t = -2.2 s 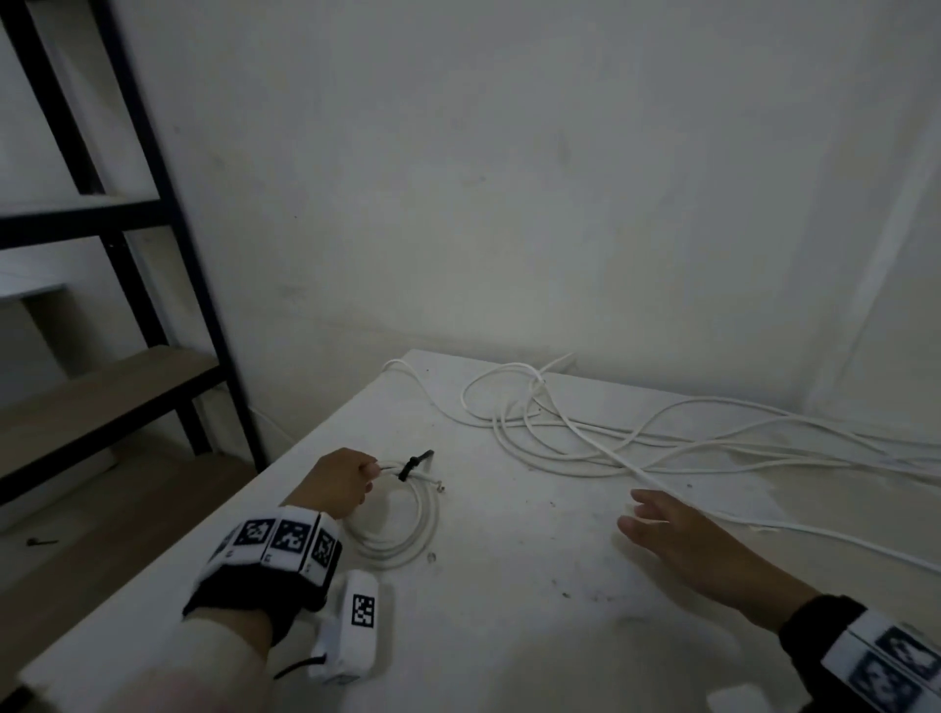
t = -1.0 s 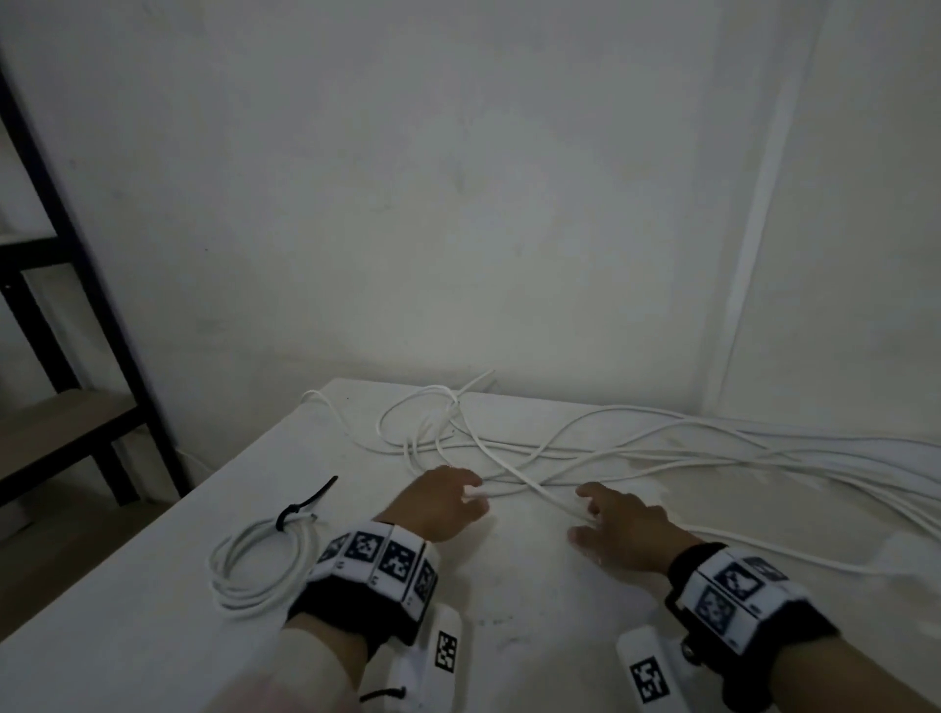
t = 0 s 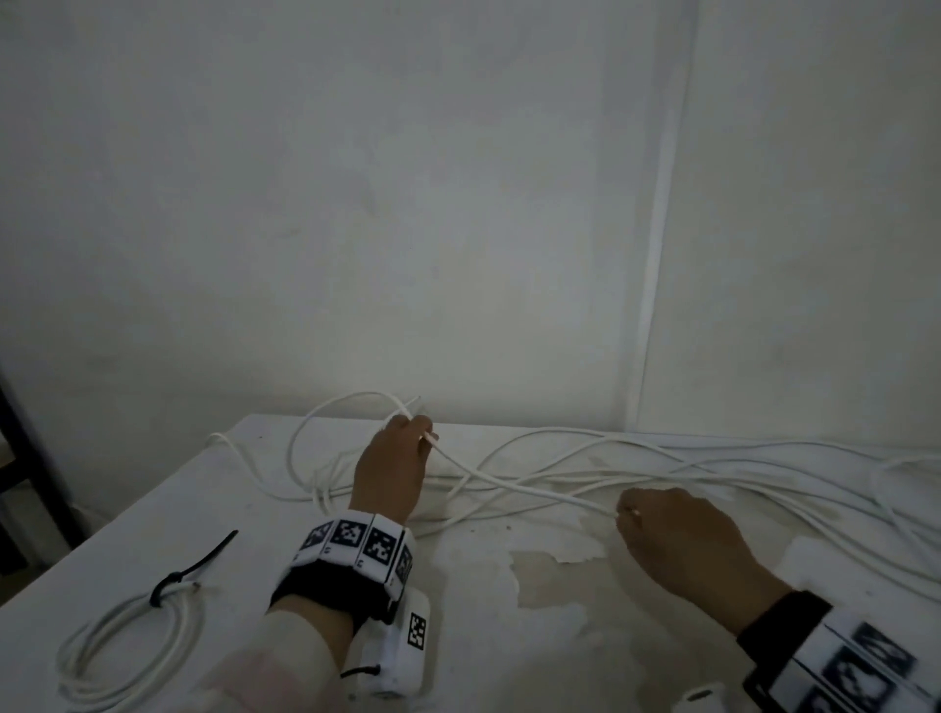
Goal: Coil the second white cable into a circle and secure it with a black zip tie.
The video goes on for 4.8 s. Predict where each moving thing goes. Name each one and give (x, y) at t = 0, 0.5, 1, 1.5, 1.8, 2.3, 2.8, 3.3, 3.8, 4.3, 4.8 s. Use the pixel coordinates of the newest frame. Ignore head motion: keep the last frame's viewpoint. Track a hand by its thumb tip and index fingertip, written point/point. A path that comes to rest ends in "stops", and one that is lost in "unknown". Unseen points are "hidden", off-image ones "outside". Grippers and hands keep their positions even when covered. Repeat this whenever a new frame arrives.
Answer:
long white cable: (518, 488) (491, 466) (495, 422) (495, 438) (482, 456) (493, 395) (523, 408) (510, 380) (476, 426) (457, 453) (470, 518)
left hand: (427, 431)/(430, 430) (442, 457)/(416, 462) (398, 412)/(374, 429) (340, 460)/(335, 484) (319, 488)/(307, 517) (335, 412)/(342, 437) (495, 412)/(493, 446) (368, 397)/(377, 437) (398, 376)/(445, 381) (447, 468)/(463, 456) (439, 463)/(490, 518)
right hand: (617, 497)/(616, 506) (538, 470)/(547, 472) (594, 415)/(610, 436) (641, 412)/(655, 435) (645, 431)/(661, 453) (616, 490)/(613, 462) (546, 411)/(541, 428) (623, 421)/(614, 443) (528, 489)/(507, 444) (459, 516)/(461, 522) (506, 445)/(492, 441)

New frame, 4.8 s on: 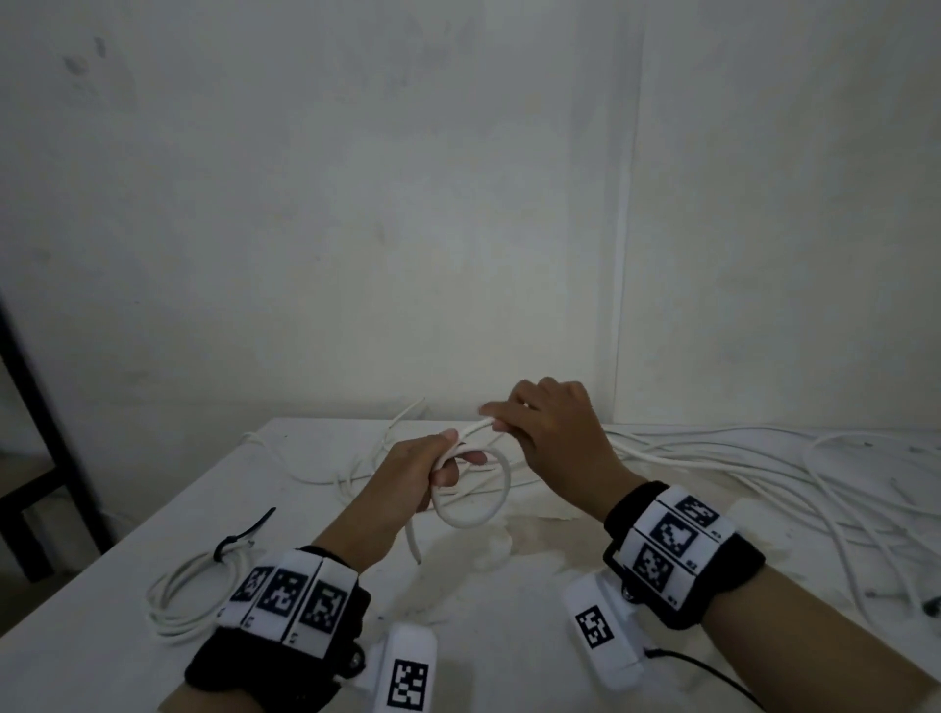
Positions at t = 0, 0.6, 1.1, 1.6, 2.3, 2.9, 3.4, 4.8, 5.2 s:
long white cable: (470, 478) (470, 492) (483, 487) (488, 478) (496, 477) (524, 467) (527, 468) (547, 481) (532, 480)
left hand: (447, 425)/(484, 462) (463, 429)/(485, 464) (468, 414)/(471, 462) (474, 417)/(486, 443) (502, 411)/(502, 434) (458, 430)/(480, 446) (510, 446)/(501, 435) (500, 429)/(499, 487) (489, 430)/(500, 481)
right hand: (495, 411)/(485, 412) (503, 419)/(495, 427) (498, 418)/(492, 437) (510, 413)/(501, 433) (520, 416)/(513, 447) (553, 407)/(554, 446) (557, 404)/(557, 442) (586, 419)/(582, 453) (579, 424)/(573, 453)

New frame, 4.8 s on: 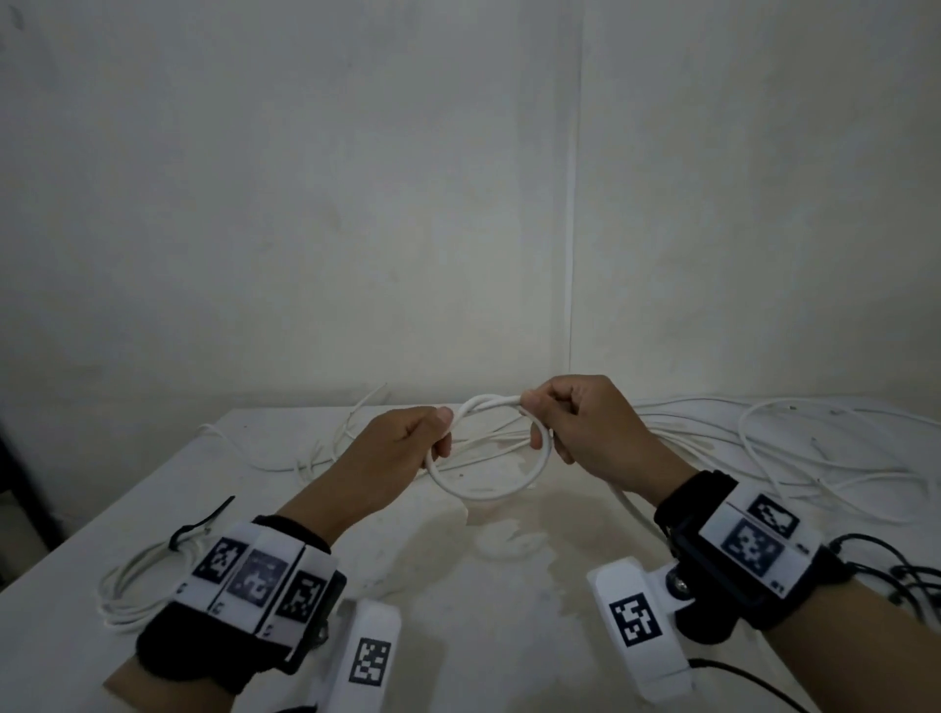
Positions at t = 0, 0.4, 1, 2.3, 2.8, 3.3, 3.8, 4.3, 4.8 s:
long white cable: (488, 448) (473, 448) (481, 429) (423, 420) (450, 407) (472, 483) (455, 462) (445, 451) (463, 435)
left hand: (443, 402)/(442, 456) (433, 403)/(442, 450) (435, 384)/(456, 414) (398, 384)/(416, 409) (434, 388)/(463, 423) (458, 429)/(463, 469) (428, 416)/(430, 444) (414, 402)/(415, 435) (429, 390)/(439, 424)
right hand: (524, 390)/(521, 421) (518, 394)/(512, 421) (525, 381)/(519, 404) (432, 466)/(444, 474) (430, 453)/(450, 441) (506, 373)/(506, 393) (495, 394)/(493, 405) (475, 408)/(473, 437) (487, 386)/(476, 409)

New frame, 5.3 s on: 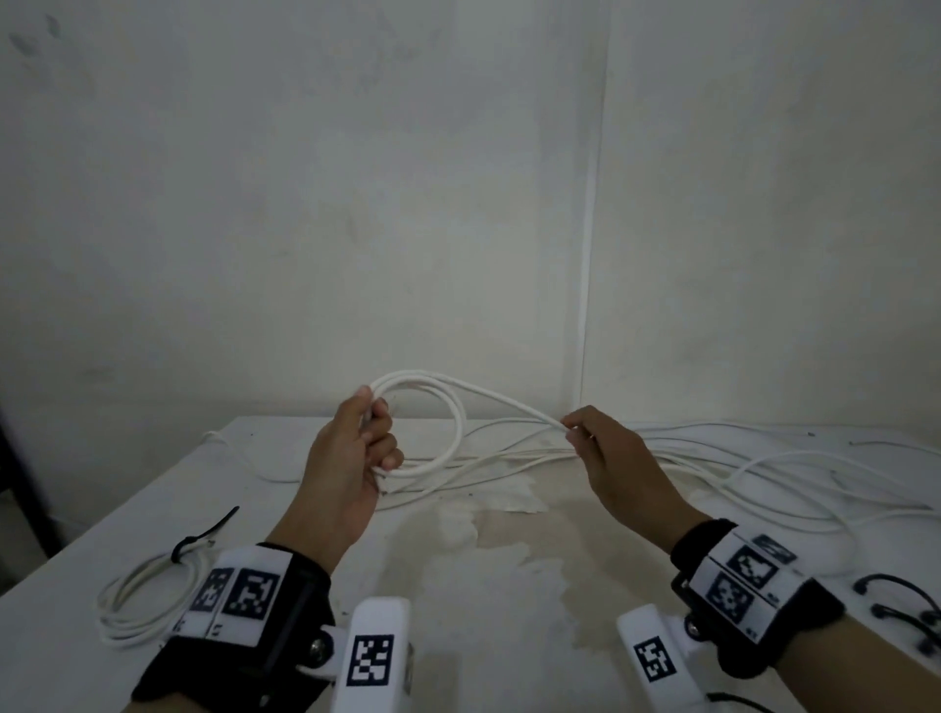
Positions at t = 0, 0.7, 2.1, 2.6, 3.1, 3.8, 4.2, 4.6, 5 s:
long white cable: (418, 423) (353, 401) (485, 484) (477, 462) (482, 463) (472, 483) (493, 498) (482, 486) (482, 454)
left hand: (368, 382)/(384, 409) (308, 375)/(327, 396) (453, 428)/(465, 468) (432, 412)/(453, 450) (447, 410)/(444, 448) (442, 424)/(436, 464) (463, 428)/(466, 475) (444, 423)/(445, 465) (451, 405)/(436, 449)
right hand: (567, 429)/(554, 435) (513, 509)/(498, 480) (503, 428)/(492, 441) (493, 431)/(488, 444) (496, 429)/(488, 437) (525, 408)/(514, 419) (546, 372)/(540, 385) (530, 406)/(528, 423) (495, 433)/(495, 448)

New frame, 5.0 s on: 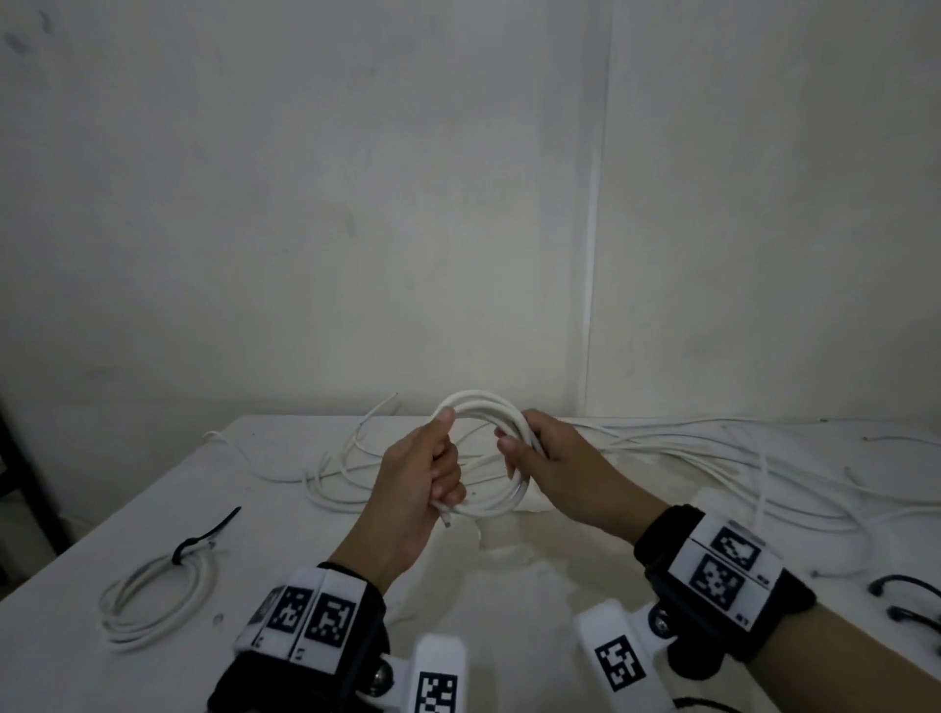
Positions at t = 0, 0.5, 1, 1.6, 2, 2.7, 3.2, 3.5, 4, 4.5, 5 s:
long white cable: (482, 454) (476, 440) (361, 407) (437, 440) (495, 507) (464, 458) (359, 409) (398, 419) (515, 518) (514, 474) (520, 476)
left hand: (449, 405)/(434, 450) (431, 396)/(423, 437) (306, 377)/(310, 414) (407, 407)/(422, 446) (473, 432)/(482, 486) (415, 401)/(424, 446) (291, 368)/(311, 404) (357, 375)/(374, 411) (483, 432)/(497, 492) (454, 406)/(469, 465) (462, 420)/(491, 474)
right hand: (495, 433)/(496, 448) (521, 417)/(511, 440) (551, 478)/(528, 459) (463, 492)/(461, 501) (480, 456)/(490, 454) (521, 413)/(498, 414) (530, 465)/(509, 452) (491, 518)/(496, 521) (481, 462)/(499, 453) (551, 403)/(534, 446) (527, 428)/(546, 454)

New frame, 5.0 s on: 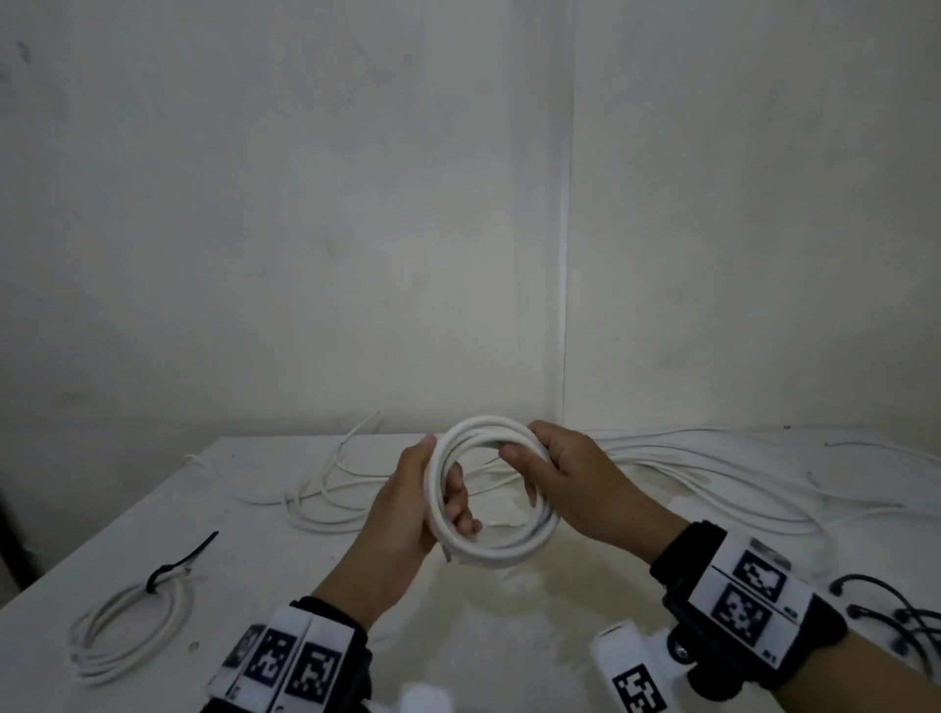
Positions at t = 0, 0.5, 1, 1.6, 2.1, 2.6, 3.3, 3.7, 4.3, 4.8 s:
long white cable: (491, 490) (507, 529) (502, 530) (496, 523) (497, 532) (493, 527) (529, 558) (517, 525) (554, 539) (624, 555)
left hand: (436, 437)/(463, 489) (475, 443)/(470, 506) (472, 441)/(467, 506) (456, 437)/(458, 501) (463, 443)/(463, 505) (452, 440)/(458, 502) (513, 460)/(513, 521) (486, 449)/(493, 511) (529, 466)/(528, 514) (596, 463)/(599, 529)
right hand: (498, 443)/(516, 467) (480, 478)/(497, 486) (519, 441)/(505, 447) (492, 488)/(483, 487) (494, 496)/(489, 504) (493, 474)/(494, 494) (510, 434)/(522, 503) (532, 438)/(532, 485) (570, 468)/(542, 449) (636, 483)/(610, 471)

